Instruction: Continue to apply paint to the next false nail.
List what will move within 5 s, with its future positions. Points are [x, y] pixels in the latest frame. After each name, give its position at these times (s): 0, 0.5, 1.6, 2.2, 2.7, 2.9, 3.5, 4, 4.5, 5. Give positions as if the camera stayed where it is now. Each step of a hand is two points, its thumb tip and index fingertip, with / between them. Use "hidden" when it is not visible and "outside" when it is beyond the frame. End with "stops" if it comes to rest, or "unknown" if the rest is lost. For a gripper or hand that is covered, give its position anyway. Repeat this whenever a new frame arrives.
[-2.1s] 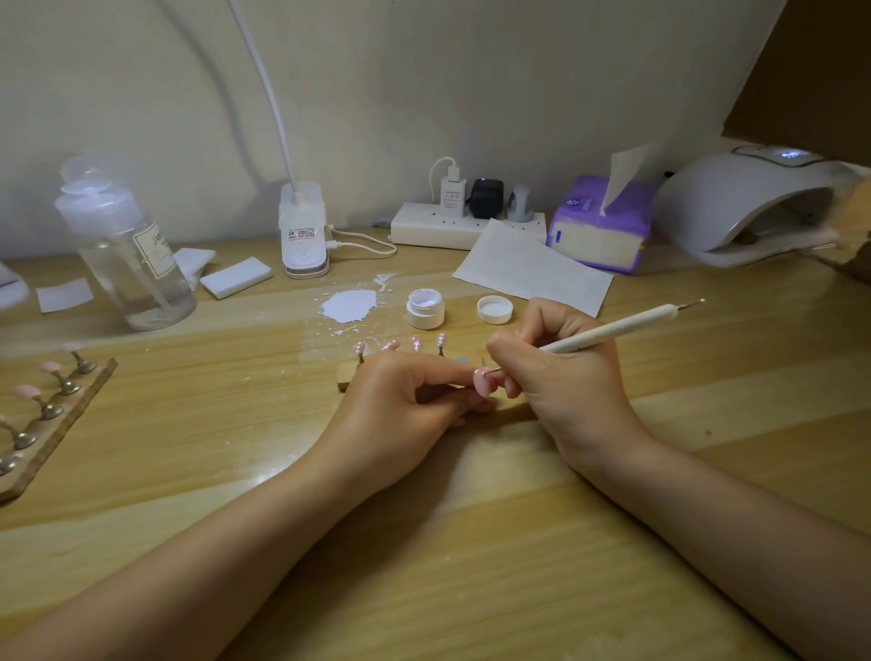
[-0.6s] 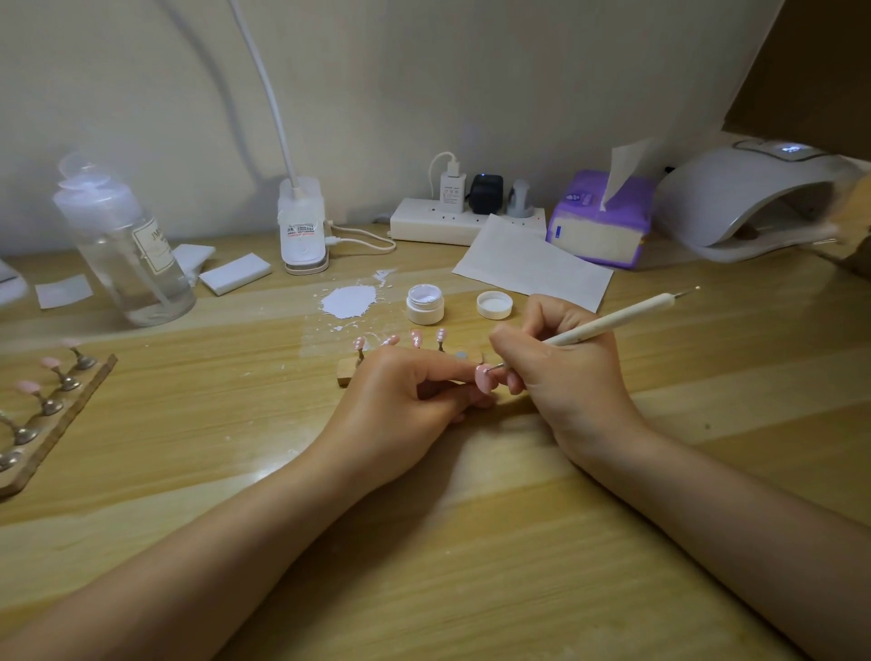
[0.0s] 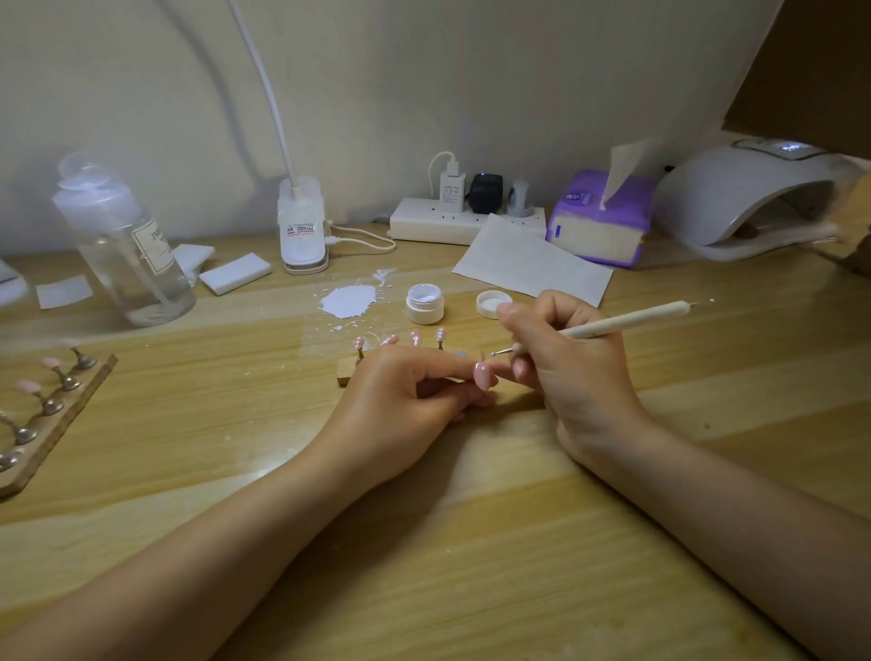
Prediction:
white dotting tool: [603, 326] [612, 334] [593, 337] [594, 337] [598, 332] [595, 333] stops
right hand: [485, 303]/[539, 346] [486, 321]/[529, 330] [486, 358]/[526, 358] [479, 355]/[527, 354] [494, 338]/[543, 344] [480, 346]/[530, 357] [488, 361]/[528, 359] stops

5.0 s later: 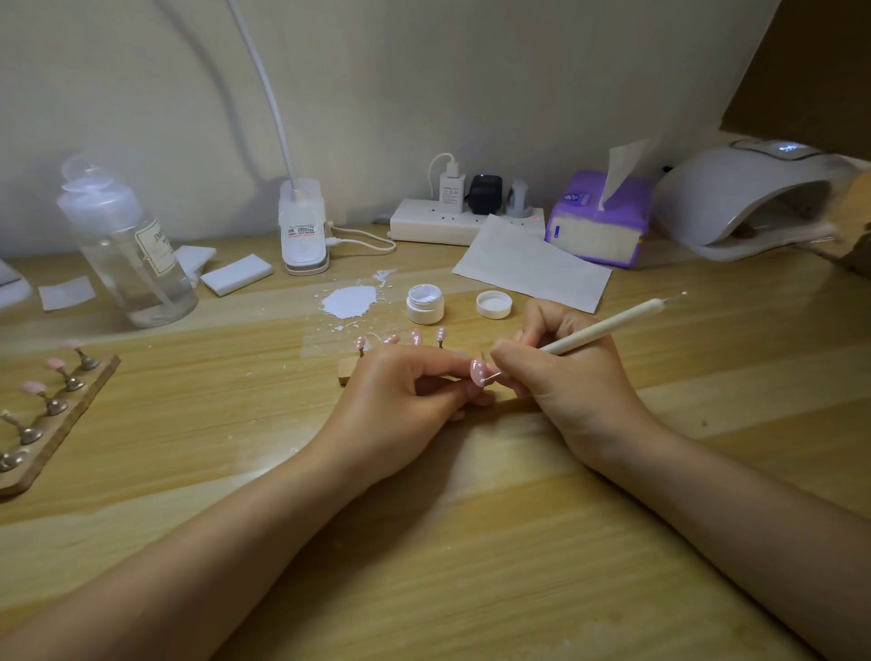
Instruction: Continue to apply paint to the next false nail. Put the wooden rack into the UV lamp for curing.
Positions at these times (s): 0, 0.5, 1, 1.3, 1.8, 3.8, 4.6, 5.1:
white dotting tool: [587, 334] [655, 321] [570, 383] [590, 339] [533, 362] hidden hidden hidden
wooden rack of false nails: [414, 365] [414, 365] [414, 365] [414, 365] [415, 362] [802, 233] [789, 225] [789, 231]
pink false nail on metal stand: [479, 372] [479, 366] [467, 353] [486, 310] [459, 336] [845, 240] hidden hidden
left hand: [486, 384]/[516, 374] [485, 376]/[502, 371] [486, 370]/[503, 363] [465, 311]/[457, 273] [406, 373]/[398, 277] [599, 304]/[586, 275] [768, 251]/[794, 256] [764, 253]/[799, 256]
right hand: [491, 361]/[531, 359] [577, 249]/[523, 297] [458, 366]/[500, 331] [479, 311]/[527, 287] [446, 342]/[473, 317] [836, 268]/[823, 272] [803, 237]/[781, 236] [801, 235]/[800, 237]

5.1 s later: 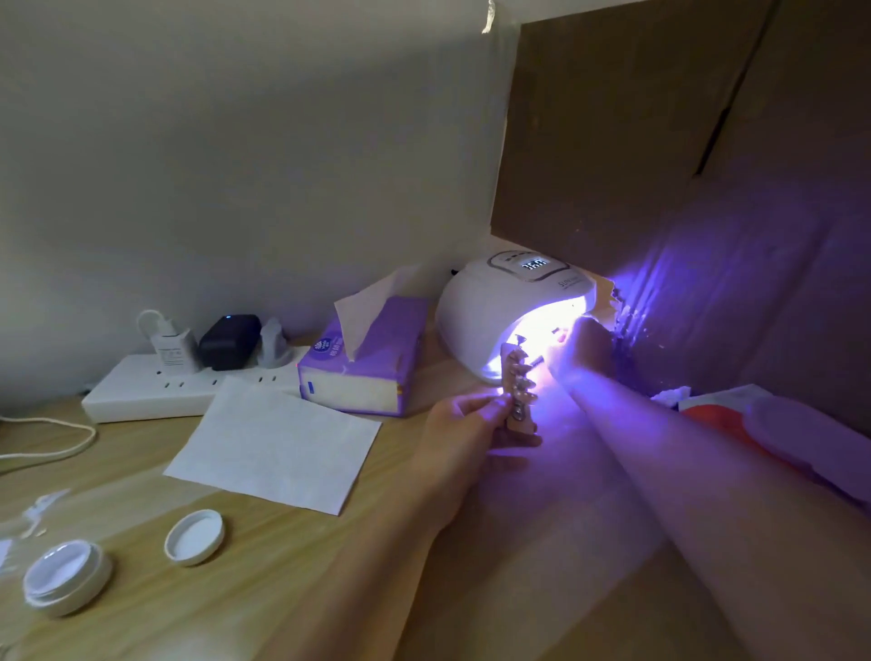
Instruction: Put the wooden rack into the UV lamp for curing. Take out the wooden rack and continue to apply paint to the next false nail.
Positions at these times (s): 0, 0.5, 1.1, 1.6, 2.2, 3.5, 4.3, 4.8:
wooden rack of false nails: [517, 388] [520, 384] [530, 380] [547, 393] [537, 342] stops
left hand: [513, 399]/[536, 408] [519, 398]/[539, 412] [534, 405]/[546, 412] [499, 379]/[508, 395] [471, 377]/[486, 381] [480, 384]/[505, 398] outside unknown
right hand: [563, 343]/[566, 341] [561, 333]/[569, 311] [516, 436]/[521, 426] [545, 435]/[557, 453] [536, 356]/[537, 360] [527, 271]/[507, 227] outside outside

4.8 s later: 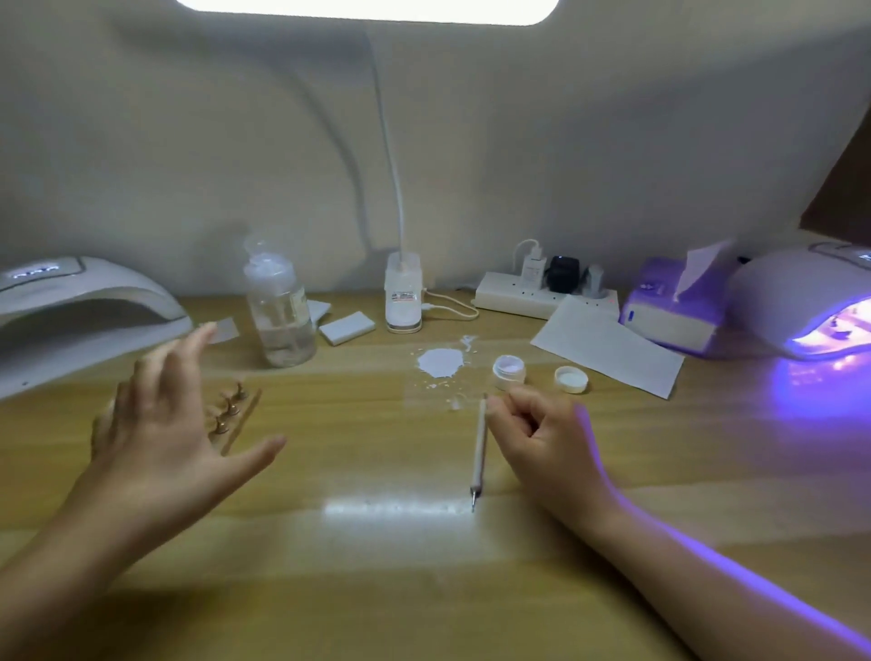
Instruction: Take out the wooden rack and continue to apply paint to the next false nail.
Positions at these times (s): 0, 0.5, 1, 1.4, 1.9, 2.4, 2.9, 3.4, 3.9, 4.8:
white dotting tool: [479, 447] [479, 447] [495, 438] [598, 302] [618, 288] [659, 312] [617, 311] [553, 316] [543, 325] [581, 279]
wooden rack of false nails: [234, 420] [244, 430] [411, 400] [486, 430] [567, 454] [539, 437] [548, 422] [538, 422] stops
small pink false nail on metal stand: [244, 447] [244, 447] [244, 447] [244, 447] [244, 447] [244, 447] [244, 447] [503, 380] [505, 380] [509, 387]
left hand: [289, 432]/[215, 325] [231, 438]/[205, 359] [395, 411]/[388, 331] [475, 436]/[474, 358] [588, 481]/[533, 367] [558, 481]/[544, 375] [501, 419]/[513, 379] [509, 402]/[511, 396] [506, 403]/[511, 395] [516, 407]/[516, 402]
right hand: [489, 400]/[534, 439] [470, 407]/[521, 448] [483, 424]/[512, 465] [577, 291]/[600, 321] [601, 277]/[602, 298] [598, 297]/[607, 308] [546, 292]/[571, 318] [513, 330]/[528, 333] [509, 341]/[522, 343] [513, 265]/[531, 293]

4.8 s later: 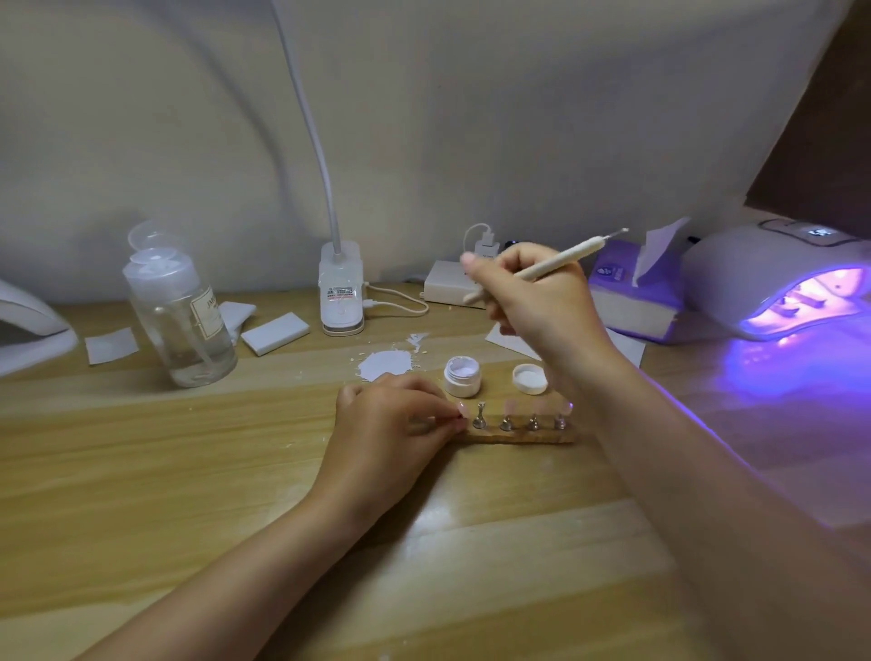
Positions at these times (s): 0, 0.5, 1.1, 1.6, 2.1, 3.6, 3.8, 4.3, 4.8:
white dotting tool: [542, 268] [620, 428] [607, 421] [591, 416] stops
small pink false nail on metal stand: [460, 413] [481, 440] [490, 464] stops
left hand: [474, 420]/[474, 413] [478, 438]/[490, 438] [476, 468]/[497, 457] stops
right hand: [462, 254]/[485, 286] [505, 386]/[519, 430] [485, 396]/[534, 439] [486, 415]/[525, 446] stops

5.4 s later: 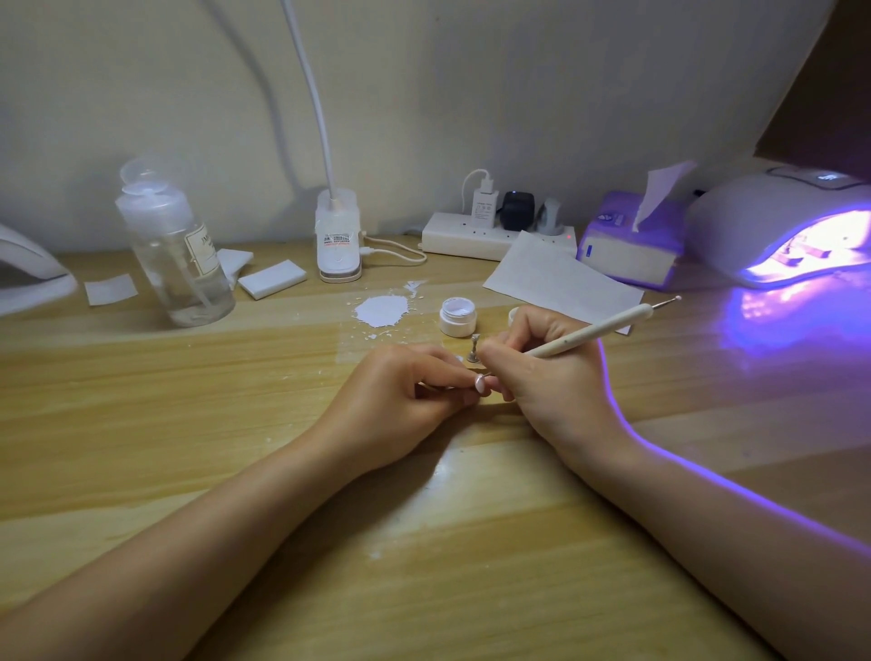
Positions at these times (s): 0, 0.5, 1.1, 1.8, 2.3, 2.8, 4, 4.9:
white dotting tool: [581, 335] [591, 335] [603, 341] [582, 339] [579, 338] [578, 339] [604, 350] [581, 342]
left hand: [475, 393]/[492, 383] [475, 390]/[494, 378] [476, 388]/[494, 377] [475, 387]/[500, 363] [474, 388]/[500, 364] [475, 389]/[496, 369] [468, 387]/[491, 369] [474, 391]/[499, 365]
right hand: [477, 348]/[513, 367] [485, 335]/[523, 355] [482, 312]/[517, 325] [477, 353]/[512, 363] [475, 355]/[514, 363] [475, 354]/[513, 365] [481, 324]/[514, 324] [472, 356]/[514, 365]

